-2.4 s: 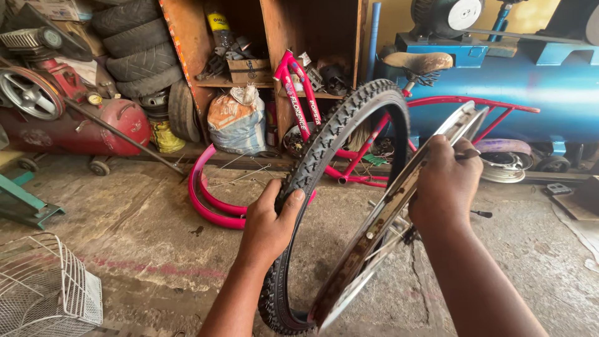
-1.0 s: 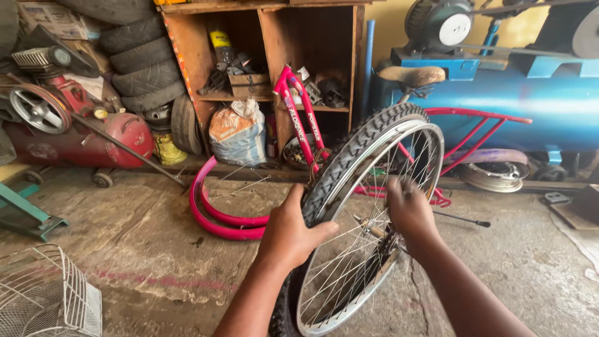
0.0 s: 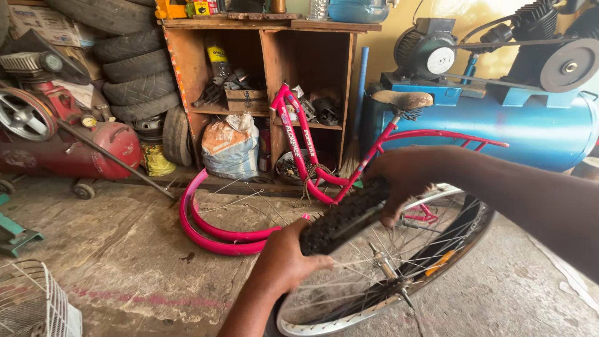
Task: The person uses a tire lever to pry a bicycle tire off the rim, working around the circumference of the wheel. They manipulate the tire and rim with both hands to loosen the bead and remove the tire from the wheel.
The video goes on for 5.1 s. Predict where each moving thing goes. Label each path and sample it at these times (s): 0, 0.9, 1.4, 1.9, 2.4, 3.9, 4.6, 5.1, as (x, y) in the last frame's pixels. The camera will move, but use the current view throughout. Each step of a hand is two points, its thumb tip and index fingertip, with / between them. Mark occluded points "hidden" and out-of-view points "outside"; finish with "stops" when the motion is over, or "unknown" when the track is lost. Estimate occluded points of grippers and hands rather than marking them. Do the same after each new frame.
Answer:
black knobby bicycle tire: (374, 251) (374, 238) (364, 240) (362, 246) (349, 246) (313, 237) (359, 218) (355, 221)
silver spoked wheel rim: (384, 260) (369, 260) (367, 261) (363, 265) (357, 266) (324, 243) (354, 239) (356, 242)
metal tire lever: hidden hidden hidden hidden hidden hidden (292, 309) (257, 312)
left hand: (330, 263)/(315, 236) (313, 240)/(292, 223) (295, 242)/(276, 228) (316, 224)/(285, 211) (318, 203)/(274, 181) (270, 239)/(255, 211) (274, 236)/(255, 219) (295, 243)/(271, 214)
right hand: (391, 232)/(373, 201) (358, 220)/(358, 199) (380, 214)/(376, 186) (395, 232)/(363, 187) (367, 214)/(370, 182) outside (298, 318)/(291, 308) (267, 314)/(254, 307)

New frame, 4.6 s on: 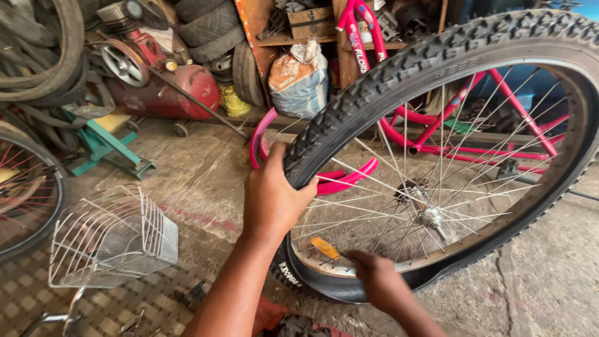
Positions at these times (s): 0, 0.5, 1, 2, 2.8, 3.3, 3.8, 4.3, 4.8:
black knobby bicycle tire: (438, 159) (429, 162) (446, 176) (456, 169) (475, 180) (477, 182) (483, 184) (493, 190) (493, 196)
silver spoked wheel rim: (426, 187) (425, 193) (442, 204) (448, 201) (455, 203) (457, 204) (459, 210) (462, 206) (464, 211)
metal tire lever: (348, 256) (309, 252) hidden hidden (305, 275) (327, 245) (326, 236) (311, 246) (311, 263)
left hand: (316, 175)/(292, 155) (339, 187)/(310, 149) (351, 187)/(335, 149) (352, 177)/(336, 152) (371, 189)/(354, 158) (351, 193)/(329, 169) (358, 190)/(346, 150) (368, 191)/(353, 154) (354, 191)/(341, 154)
right hand: (354, 266)/(348, 254) (318, 256)/(306, 247) (314, 259)/(310, 252) (318, 276)/(311, 253) (294, 273)/(310, 265) (330, 262)/(321, 254) (343, 247)/(329, 233) (303, 254)/(300, 243) (288, 250)/(280, 241)

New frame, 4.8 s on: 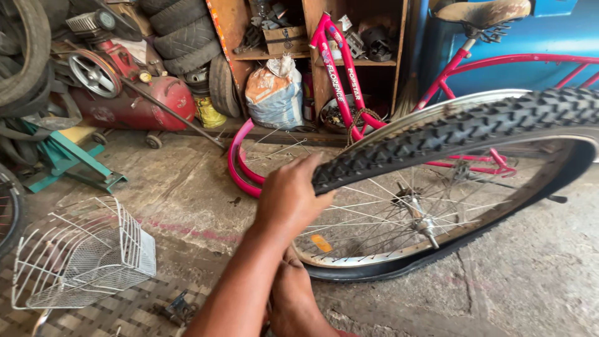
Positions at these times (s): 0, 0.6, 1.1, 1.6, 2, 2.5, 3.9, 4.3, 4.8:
black knobby bicycle tire: (442, 187) (408, 196) (401, 199) (420, 186) (395, 177) (408, 179) (472, 198) (461, 192) (469, 195)
silver spoked wheel rim: (421, 201) (407, 200) (395, 199) (408, 189) (392, 183) (400, 185) (453, 196) (443, 191) (450, 192)
metal tire lever: (294, 261) (294, 280) (384, 217) (384, 198) (363, 178) (371, 178) (455, 178) (412, 176) (413, 175)
left hand: (333, 190)/(321, 158) (350, 195)/(335, 174) (328, 184)/(316, 164) (346, 200)/(325, 154) (328, 179)/(317, 167) (337, 179)/(328, 167) (381, 178)/(376, 157) (381, 184)/(363, 152) (383, 179)/(377, 155)
right hand: (274, 248)/(266, 241) (300, 268)/(292, 275) (388, 231)/(384, 232) (398, 212)/(387, 202) (376, 194)/(368, 184) (379, 187)/(371, 184) (458, 190)/(459, 189) (418, 183)/(417, 178) (415, 186)/(414, 179)

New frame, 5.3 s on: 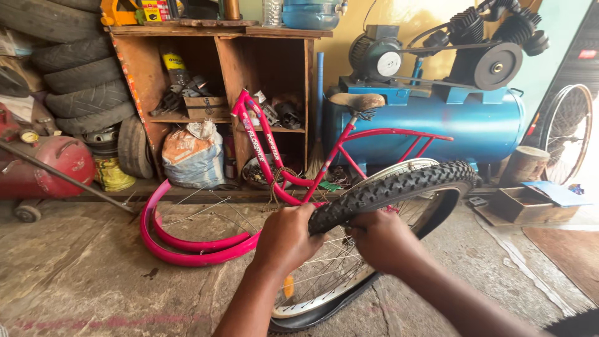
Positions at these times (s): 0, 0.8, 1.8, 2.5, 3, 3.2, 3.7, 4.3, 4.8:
black knobby bicycle tire: (373, 243) (347, 234) (328, 233) (313, 233) (315, 235) (320, 235) (338, 239) (353, 239) (354, 240)
silver spoked wheel rim: (360, 243) (342, 241) (328, 239) (320, 240) (311, 244) (315, 244) (332, 247) (346, 247) (352, 248)
metal tire lever: (348, 227) (336, 204) (469, 94) (340, 182) (274, 224) (274, 224) (301, 221) (315, 220) (324, 217)
left hand: (325, 238)/(316, 219) (315, 228)/(298, 205) (256, 223)/(238, 216) (277, 209)/(259, 185) (243, 229)/(230, 212) (253, 226)/(240, 213) (284, 219)/(271, 209) (303, 217)/(292, 202) (318, 216)/(308, 201)
right hand: (352, 231)/(349, 229) (342, 213)/(353, 212) (439, 157)/(431, 156) (342, 193)/(330, 201) (286, 236)/(279, 234) (286, 237)/(279, 234) (310, 233)/(303, 228) (318, 232)/(313, 230) (327, 229)/(320, 222)

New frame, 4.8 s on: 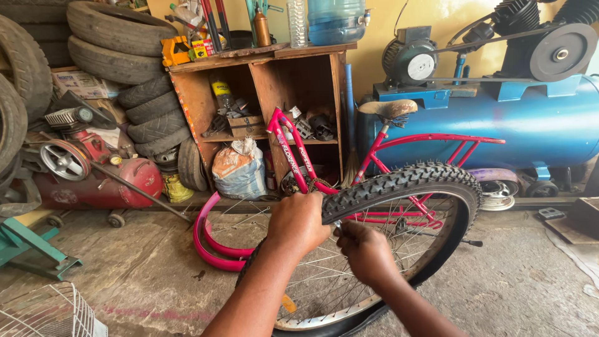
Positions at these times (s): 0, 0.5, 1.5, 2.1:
black knobby bicycle tire: (363, 251) (365, 255) (315, 244) (318, 269)
silver spoked wheel rim: (360, 259) (358, 266) (318, 250) (316, 266)
metal tire lever: (340, 227) (365, 249) (409, 287) hidden
left hand: (327, 227)/(318, 213) (324, 232)/(319, 208) (269, 232)/(245, 209) (293, 220)/(259, 207)
right hand: (342, 239)/(336, 233) (361, 232)/(359, 233) (407, 284)/(410, 282) (387, 261)/(398, 259)

